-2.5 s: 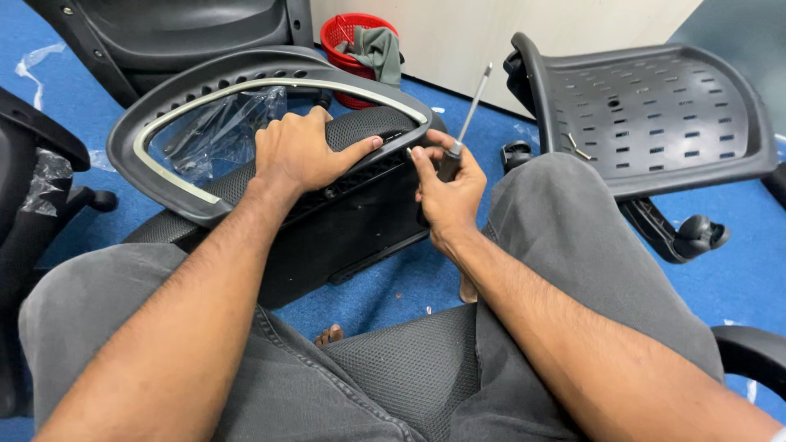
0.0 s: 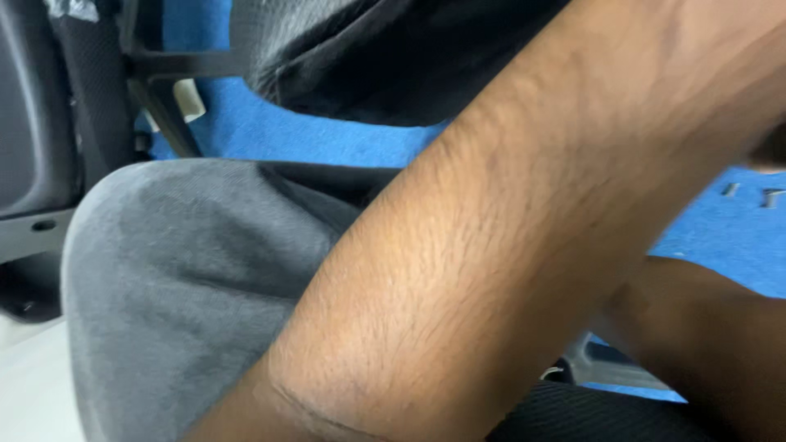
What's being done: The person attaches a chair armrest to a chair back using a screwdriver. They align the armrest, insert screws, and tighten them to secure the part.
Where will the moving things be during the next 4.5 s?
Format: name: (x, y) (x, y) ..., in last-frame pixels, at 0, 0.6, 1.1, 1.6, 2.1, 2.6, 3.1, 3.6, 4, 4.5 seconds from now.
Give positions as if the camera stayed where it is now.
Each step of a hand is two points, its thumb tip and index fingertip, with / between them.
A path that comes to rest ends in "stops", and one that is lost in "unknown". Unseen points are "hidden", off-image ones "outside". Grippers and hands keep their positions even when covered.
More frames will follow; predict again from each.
black-handled screwdriver: hidden (602, 81) outside outside hidden hidden hidden hidden hidden hidden
right hand: (492, 227)/(498, 234) (625, 20)/(613, 41) outside outside unknown

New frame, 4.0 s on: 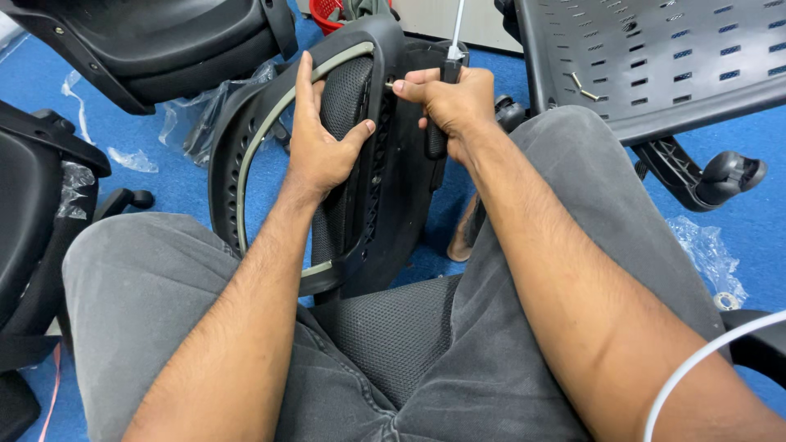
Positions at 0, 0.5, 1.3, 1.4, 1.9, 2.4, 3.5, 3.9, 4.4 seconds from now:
black-handled screwdriver: (452, 64) (448, 70) (431, 100) (435, 91) (454, 90) (443, 107) (448, 83) (445, 84) (421, 100)
black chair seat with loop armrests: (368, 172) (376, 175) (362, 181) (368, 180) (389, 178) (391, 179) (383, 177) (386, 171) (373, 172)
small metal screw: (389, 85) hidden hidden hidden (422, 71) (428, 75) (421, 65) hidden hidden
left hand: (370, 127)/(300, 52) (374, 124)/(319, 91) (356, 113)/(307, 113) (366, 106)/(315, 108) (397, 93)/(338, 93) (399, 117)/(355, 91) (386, 101)/(347, 82) (385, 101)/(345, 80) (353, 106)/(319, 84)
right hand: (397, 87)/(404, 82) (396, 83)/(406, 83) (375, 83)/(390, 93) (384, 77)/(399, 88) (414, 65)/(429, 66) (406, 82)/(435, 66) (408, 69)/(423, 57) (406, 69)/(414, 61) (390, 82)/(405, 69)

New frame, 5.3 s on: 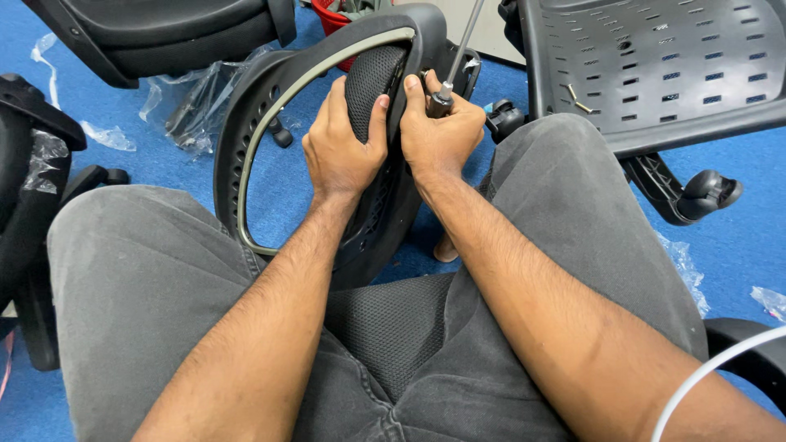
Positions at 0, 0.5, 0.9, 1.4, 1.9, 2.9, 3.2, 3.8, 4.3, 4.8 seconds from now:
black-handled screwdriver: (441, 99) (464, 95) (476, 92) (460, 91) (448, 94) (432, 113) (442, 110) (454, 104) (440, 108) (427, 97)
black chair seat with loop armrests: (387, 166) (394, 166) (401, 164) (402, 163) (377, 174) (359, 172) (366, 174) (370, 170) (350, 171) (328, 172)
small metal screw: (424, 75) (435, 71) (449, 64) (429, 71) (409, 78) (378, 94) (392, 88) (375, 88) (362, 87) (328, 92)
left hand: (382, 100)/(342, 75) (395, 95)/(355, 72) (405, 90)/(360, 65) (409, 90)/(367, 62) (410, 118)/(336, 61) (302, 44)/(316, 63) (320, 41)/(327, 55) (399, 72)/(352, 68) (373, 125)/(298, 89) (339, 127)/(267, 76)
right hand: (412, 79)/(430, 70) (424, 74)/(439, 67) (435, 70)/(452, 59) (432, 66)/(446, 55) (411, 95)/(403, 84) (388, 92)/(387, 98) (398, 85)/(394, 92) (409, 76)/(411, 97) (408, 113)/(413, 115) (438, 115)/(433, 94)

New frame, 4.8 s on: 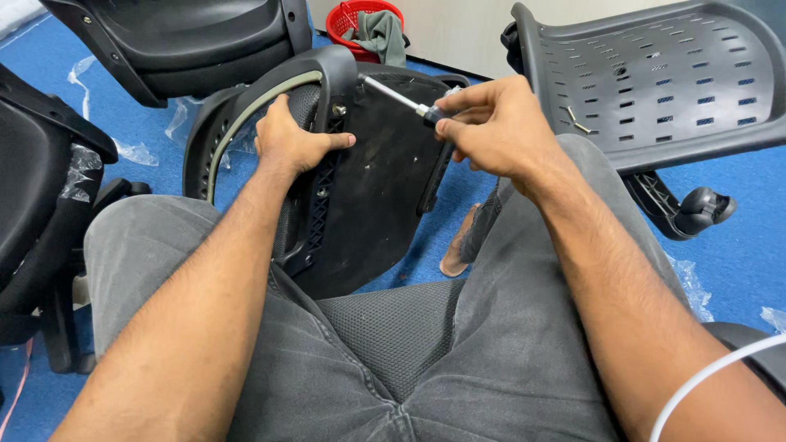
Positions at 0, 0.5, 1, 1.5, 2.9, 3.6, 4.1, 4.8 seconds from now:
black-handled screwdriver: (430, 113) (410, 137) (409, 142) (420, 147) (421, 143) (405, 164) (414, 166) (415, 163)
small metal screw: (339, 110) (337, 110) (338, 114) (346, 111) (347, 110) (353, 107) (360, 111) (355, 103)
left hand: (349, 142)/(283, 96) (347, 142)/(282, 96) (349, 145)/(284, 100) (357, 146)/(302, 102) (354, 147)/(310, 85) (358, 149)/(305, 81) (365, 148)/(318, 89) (360, 143)/(310, 81)
right hand: (440, 129)/(435, 110) (424, 149)/(420, 132) (423, 153)/(423, 135) (429, 152)/(419, 166) (431, 158)/(442, 164) (419, 175)/(417, 187) (431, 168)/(415, 185) (426, 174)/(426, 181)

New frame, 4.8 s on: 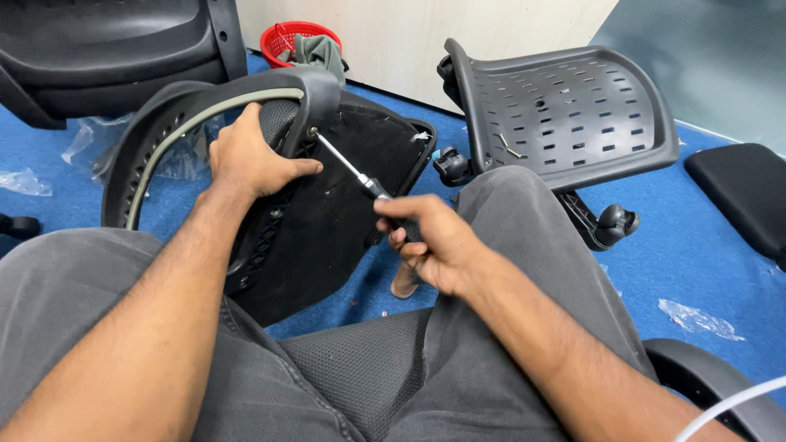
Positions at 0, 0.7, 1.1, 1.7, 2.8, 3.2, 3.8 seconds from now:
black-handled screwdriver: (375, 189) (382, 177) (375, 189) (387, 178) (368, 184) (368, 181) (356, 187)
left hand: (316, 169)/(261, 108) (314, 175)/(261, 109) (314, 178)/(261, 124) (327, 171)/(261, 117) (311, 149)/(250, 142) stops
right hand: (386, 199)/(386, 207) (401, 188)/(407, 191) (385, 192)/(384, 205) (393, 191)/(401, 175) (377, 185)/(373, 205) (376, 192)/(379, 201) (369, 196)/(367, 214)

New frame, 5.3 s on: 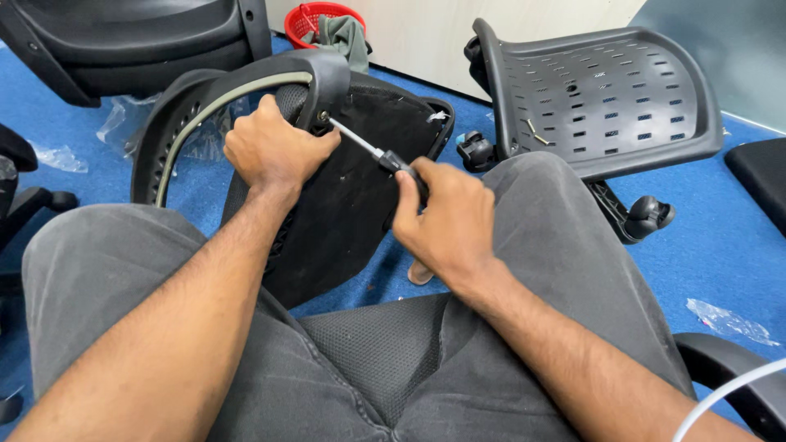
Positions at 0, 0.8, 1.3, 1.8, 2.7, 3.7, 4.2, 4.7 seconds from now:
black-handled screwdriver: (389, 161) (388, 171) (384, 170) (373, 168) (402, 161) (402, 156) (396, 168) (393, 150)
right hand: (402, 179)/(398, 198) (407, 168)/(399, 192) (400, 176)/(396, 190) (390, 175)/(382, 194) (411, 163)/(405, 175) (417, 162)/(416, 173) (402, 165)/(394, 178) (406, 168)/(413, 152)

